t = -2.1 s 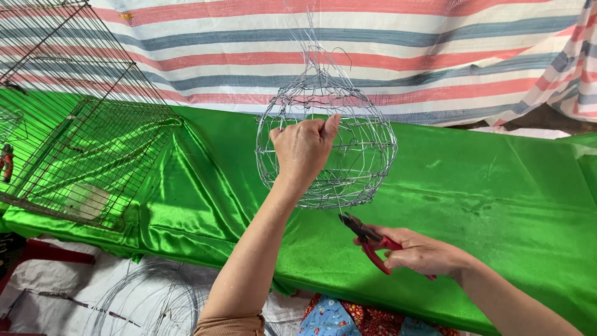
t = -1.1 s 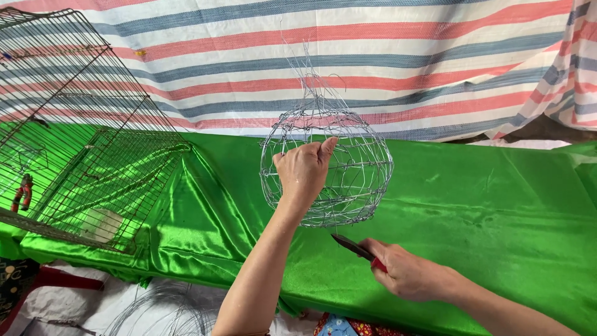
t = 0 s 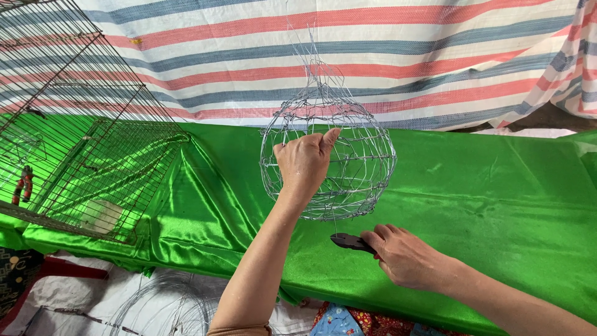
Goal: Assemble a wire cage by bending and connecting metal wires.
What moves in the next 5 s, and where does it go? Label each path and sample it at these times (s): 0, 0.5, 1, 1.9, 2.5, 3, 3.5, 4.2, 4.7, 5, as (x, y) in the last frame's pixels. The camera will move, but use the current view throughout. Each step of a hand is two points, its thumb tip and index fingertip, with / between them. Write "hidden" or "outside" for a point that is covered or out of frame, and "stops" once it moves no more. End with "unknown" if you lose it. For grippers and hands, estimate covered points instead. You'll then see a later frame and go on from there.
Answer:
round silver wire cage: (327, 157) (327, 158) (333, 159) (330, 172) (343, 177) (425, 168) (410, 174) (450, 166) (437, 168) (425, 167)
red-handled cutting pliers: (368, 245) (365, 247) (374, 243) (370, 179) (380, 184) (437, 199) (412, 228) (478, 208) (469, 250) (437, 267)
left hand: (338, 133)/(318, 161) (334, 136)/(318, 163) (344, 140)/(324, 164) (318, 178)/(323, 169) (354, 214)/(333, 202) (409, 203)/(395, 195) (386, 212)/(378, 204) (392, 217)/(388, 206) (377, 208)/(382, 206) (369, 207)/(374, 201)
right hand: (380, 258)/(364, 241) (374, 256)/(360, 240) (391, 241)/(380, 237) (363, 195)/(361, 175) (369, 191)/(377, 182) (427, 202)/(443, 196) (403, 232)/(412, 221) (461, 216)/(469, 206) (460, 256)/(461, 235) (423, 279)/(430, 260)

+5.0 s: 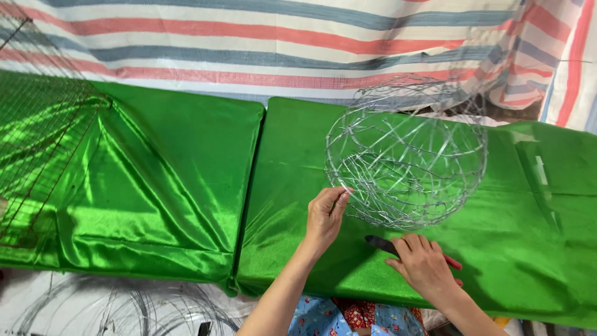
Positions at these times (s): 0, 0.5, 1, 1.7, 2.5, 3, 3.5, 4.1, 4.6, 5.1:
round silver wire cage: (407, 154) (396, 153) (396, 156) (395, 152) (402, 156) (424, 148) (442, 135) (443, 132) (454, 131) (452, 134)
left hand: (346, 196)/(351, 189) (332, 196)/(337, 188) (337, 198)/(342, 197) (338, 198)/(342, 201) (341, 200)/(345, 193) (372, 201)/(378, 182) (395, 197)/(382, 194) (380, 192)/(382, 193) (402, 193)/(398, 195) (391, 197)/(389, 200)
right hand: (389, 262)/(397, 245) (392, 238)/(388, 234) (342, 195)/(345, 188) (356, 190)/(356, 190) (355, 187)/(347, 181) (413, 128)/(416, 126) (448, 101)/(446, 100) (446, 106)/(448, 108) (426, 161)/(420, 163) (431, 170)/(417, 171)

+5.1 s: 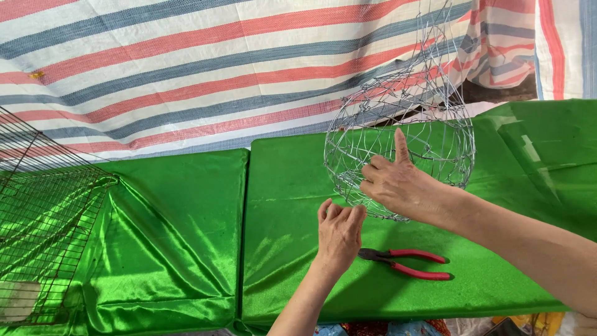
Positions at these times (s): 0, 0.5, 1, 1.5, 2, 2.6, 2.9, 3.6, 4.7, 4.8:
round silver wire cage: (400, 145) (398, 142) (395, 128) (399, 126) (402, 126) (405, 132) (407, 132) (410, 131) (408, 127) (409, 126)
left hand: (362, 214)/(362, 217) (374, 217)/(373, 206) (370, 186)/(373, 173) (375, 176)/(375, 167) (383, 177)/(383, 165) (388, 165)/(387, 160) (397, 165)/(393, 163) (396, 183)/(390, 175) (395, 171)/(390, 168) (396, 175)/(391, 169)
right hand: (388, 182)/(378, 185) (384, 183)/(378, 188) (382, 173)/(374, 168) (384, 197)/(391, 204) (400, 196)/(404, 209) (396, 195)/(406, 216) (399, 194)/(406, 217) (397, 199)/(403, 220) (390, 215)/(399, 233) (393, 215)/(400, 233)

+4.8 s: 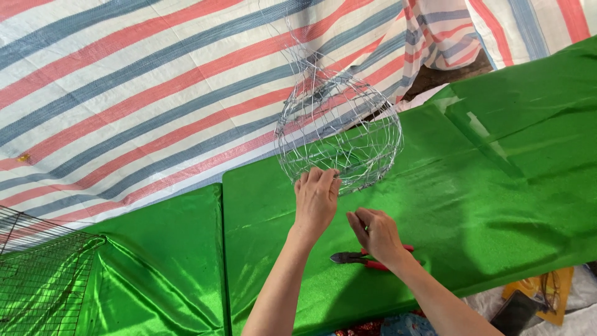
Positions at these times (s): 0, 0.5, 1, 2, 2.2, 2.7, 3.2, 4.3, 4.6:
round silver wire cage: (340, 133) (338, 155) (345, 168) (351, 165) (350, 164) (351, 163) (337, 145) (327, 131) (328, 124)
left hand: (339, 181)/(337, 176) (338, 218)/(334, 211) (343, 227)/(342, 222) (345, 226)/(345, 224) (344, 225)/(344, 225) (346, 225)/(346, 225) (342, 204)/(337, 203) (323, 167)/(325, 168) (322, 149)/(327, 154)
right hand: (348, 217)/(360, 232) (380, 158)/(375, 157) (342, 89)/(344, 88) (345, 75)/(332, 50) (340, 69)/(342, 48) (324, 72)/(328, 54) (367, 158)/(364, 151) (357, 209)/(352, 209) (359, 204)/(353, 199)

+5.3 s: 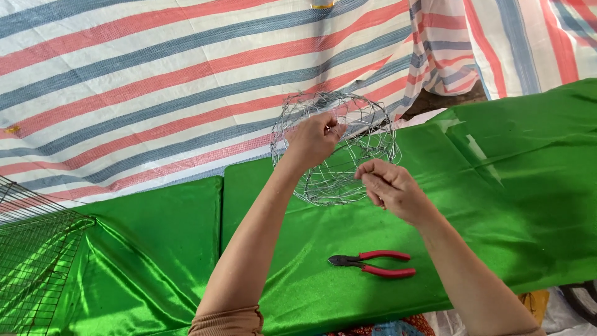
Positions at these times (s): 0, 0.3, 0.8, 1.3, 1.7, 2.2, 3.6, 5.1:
round silver wire cage: (336, 147) (335, 146) (334, 147) (336, 147) (335, 146) (333, 147) (338, 147) (323, 171)
left hand: (345, 128)/(338, 134) (337, 125)/(332, 137) (339, 129)/(336, 140) (344, 132)/(338, 143) (350, 166)/(333, 142) (349, 168)/(333, 147) (352, 167)/(339, 150) (364, 229)/(346, 219)
right hand: (366, 179)/(359, 180) (351, 182)/(349, 184) (345, 190)/(344, 185) (347, 186)/(350, 189) (342, 189)/(356, 170) (340, 176)/(354, 154) (341, 176)/(356, 162) (356, 237)/(362, 227)

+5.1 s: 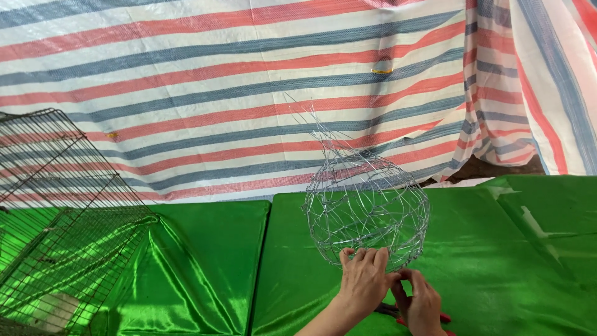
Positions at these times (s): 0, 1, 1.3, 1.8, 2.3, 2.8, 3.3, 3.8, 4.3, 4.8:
round silver wire cage: (367, 210) (376, 214) (379, 216) (380, 217) (387, 220) (370, 193) (374, 194) (367, 198) (363, 233) (362, 227)
left hand: (401, 274)/(384, 259) (395, 261)/(386, 268) (397, 262)/(387, 269) (397, 264)/(387, 271) (407, 277)/(398, 282) (387, 224)/(373, 231) (386, 213)/(374, 223) (380, 192)/(373, 192) (382, 188)/(387, 185) (377, 214)/(375, 204)
right hand: (391, 282)/(399, 274) (392, 291)/(378, 291) (388, 301)/(380, 290) (390, 303)/(381, 294) (391, 308)/(391, 285) (388, 266)/(386, 263) (375, 249)/(380, 238) (378, 216)/(383, 214) (383, 218)/(389, 222) (387, 216)/(391, 221)

